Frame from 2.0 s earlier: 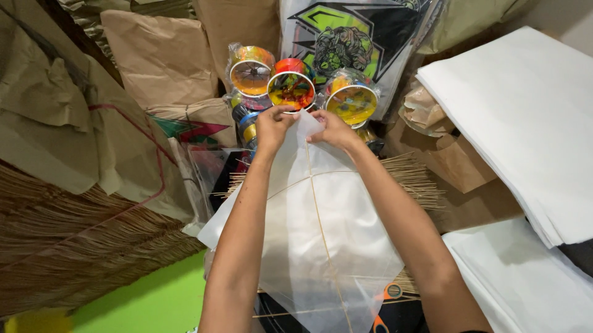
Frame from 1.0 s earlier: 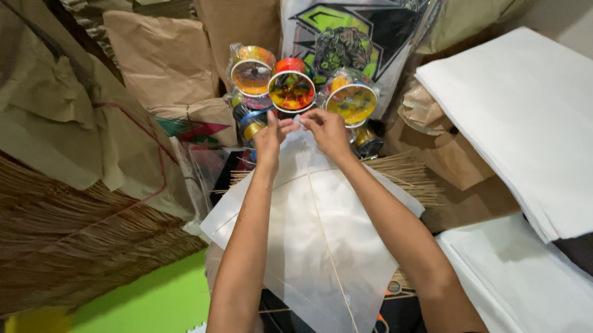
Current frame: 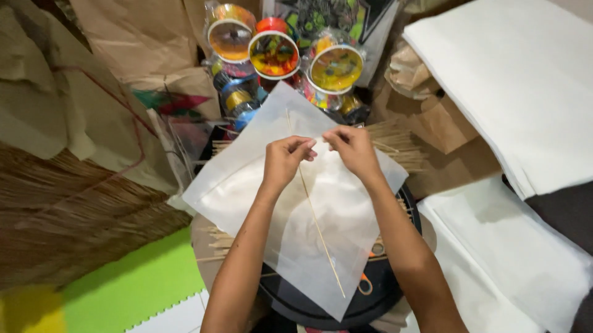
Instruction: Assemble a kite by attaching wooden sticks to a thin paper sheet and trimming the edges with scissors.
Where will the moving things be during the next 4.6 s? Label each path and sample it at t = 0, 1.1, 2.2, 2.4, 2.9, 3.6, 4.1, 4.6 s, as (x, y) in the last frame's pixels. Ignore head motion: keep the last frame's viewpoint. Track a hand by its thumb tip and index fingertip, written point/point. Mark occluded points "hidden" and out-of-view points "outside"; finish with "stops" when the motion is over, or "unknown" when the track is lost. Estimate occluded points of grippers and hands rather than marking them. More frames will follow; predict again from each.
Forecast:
white paper kite with stick frame: (301, 192) (299, 195) (304, 190) (302, 190) (306, 186) (305, 186) (315, 193) (304, 193)
orange-handled scissors: (368, 265) (370, 288) (412, 289) (427, 284) (398, 306) (452, 308) (430, 282) (407, 262)
left hand: (314, 144)/(315, 138) (351, 305)/(352, 276) (346, 331)/(351, 285) (333, 331)/(352, 284) (338, 302)/(360, 280) (341, 296)/(360, 281) (384, 301)/(385, 274) (390, 248)/(397, 226)
right hand: (324, 135)/(323, 139) (365, 292)/(365, 271) (425, 303)/(410, 284) (436, 302)/(426, 280) (386, 322)/(372, 310) (445, 315)/(431, 286) (418, 300)/(395, 278) (387, 277)/(374, 264)

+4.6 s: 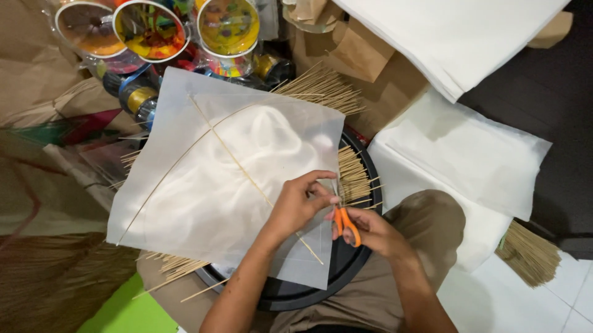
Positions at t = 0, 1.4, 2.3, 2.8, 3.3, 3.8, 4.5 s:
orange-handled scissors: (341, 213) (337, 231) (371, 180) (418, 170) (428, 159) (410, 163) (390, 173)
left hand: (337, 201)/(338, 177) (294, 180)/(297, 178) (304, 163)/(303, 155) (374, 175)/(376, 154) (339, 187)/(345, 159) (363, 166)/(363, 167) (368, 182)/(375, 176)
right hand: (341, 231)/(330, 222) (343, 263)/(325, 200) (350, 203)/(353, 167) (385, 172)/(398, 165) (404, 161)/(419, 155) (385, 168)/(398, 160) (375, 185)/(379, 173)

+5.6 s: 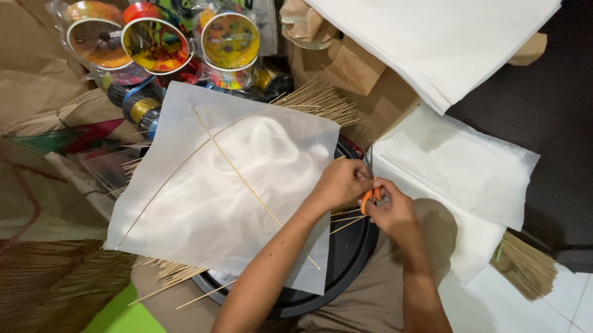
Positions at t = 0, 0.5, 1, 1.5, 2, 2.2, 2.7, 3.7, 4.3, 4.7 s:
orange-handled scissors: (371, 188) (367, 190) (364, 192) (377, 191) (376, 188) (376, 190) (375, 188) (363, 198) (355, 203) (357, 206)
left hand: (376, 186)/(367, 181) (377, 179)/(367, 158) (355, 144)/(342, 128) (346, 151)/(341, 135) (369, 180)/(375, 177) (371, 188)/(373, 186) (371, 185)/(373, 183) (363, 163)/(362, 161) (357, 162)/(359, 161) (351, 165)/(351, 165)
right hand: (368, 205)/(373, 186) (363, 209)/(372, 191) (363, 217)/(368, 189) (361, 209)/(372, 184) (360, 207)/(373, 182) (362, 208)/(375, 184) (360, 204)/(379, 178) (355, 225)/(373, 181) (346, 245)/(360, 181) (354, 247)/(362, 181)

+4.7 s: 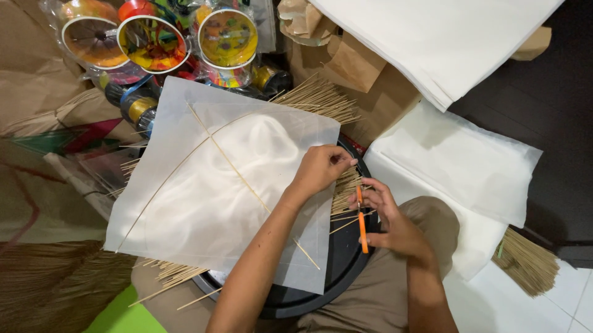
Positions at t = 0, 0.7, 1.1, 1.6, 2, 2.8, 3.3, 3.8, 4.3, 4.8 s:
orange-handled scissors: (359, 205) (369, 200) (371, 198) (372, 197) (379, 200) (430, 184) (399, 179) (406, 181) (410, 183) (403, 182)
left hand: (353, 163)/(353, 163) (349, 165)/(350, 166) (348, 164)/(348, 163) (346, 165)/(347, 165) (345, 169)/(343, 171) (342, 165)/(342, 166) (370, 199)/(373, 164) (352, 184)/(356, 174) (354, 181)/(356, 183) (359, 183)/(353, 182)
right hand: (356, 246)/(364, 179) (365, 227)/(376, 175) (365, 223)/(381, 178) (368, 220)/(359, 183) (359, 222)/(366, 191) (410, 198)/(425, 176) (378, 192)/(390, 168) (381, 198)/(397, 170) (386, 198)/(401, 173) (376, 196)/(392, 173)

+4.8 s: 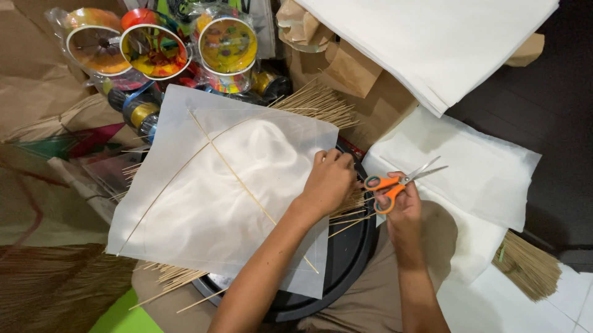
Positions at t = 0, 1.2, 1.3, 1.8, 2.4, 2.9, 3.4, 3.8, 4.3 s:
white paper kite with stick frame: (233, 187) (235, 214) (235, 213) (230, 203) (234, 194) stops
orange-handled scissors: (400, 181) (302, 204) (300, 203) (327, 209) (347, 245) (338, 249) (338, 261) (344, 256) (347, 266)
left hand: (357, 183)/(351, 181) (260, 225)/(240, 204) (259, 223)/(239, 203) (304, 255)/(296, 232) (310, 274)/(310, 254) (316, 285)/(314, 255) (321, 283)/(319, 253) (324, 287)/(315, 250) (333, 273)/(323, 228)
right hand: (374, 196)/(390, 173) (296, 220)/(297, 193) (295, 220)/(295, 193) (320, 229)/(316, 209) (340, 256)/(335, 253) (329, 262)/(323, 254) (329, 276)/(326, 274) (336, 270)/(332, 260) (342, 276)/(338, 277)

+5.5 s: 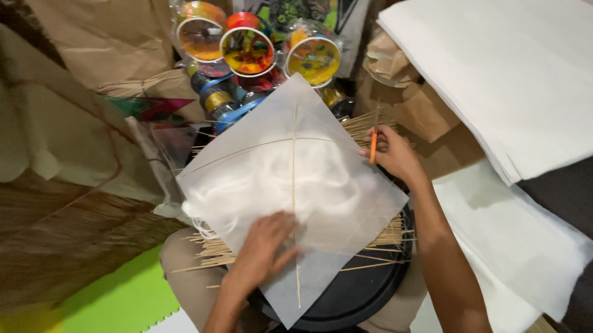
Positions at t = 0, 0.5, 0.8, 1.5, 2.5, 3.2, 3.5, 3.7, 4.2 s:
white paper kite with stick frame: (293, 192) (289, 192) (287, 193) (286, 182) (284, 175) (275, 169) (272, 158) (270, 140) (268, 103)
orange-handled scissors: (374, 139) (366, 121) (365, 135) (357, 144) (357, 144) (357, 144) (357, 144) (357, 144) hidden
left hand: (301, 251)/(301, 222) (254, 152)/(232, 115) (244, 155)/(231, 119) (236, 149)/(234, 133) (232, 142)/(231, 126) (261, 99)/(255, 70) (254, 88)/(249, 66) (246, 68)/(240, 40) (243, 29)/outside
right hand: (360, 153)/(368, 138) (356, 136)/(366, 117) (371, 144)/(374, 138) (326, 122)/(329, 114) (285, 87)/(286, 72) (269, 79)/(275, 70) (277, 79)/(282, 70) (270, 61)/(277, 53) (264, 7)/(280, 7)

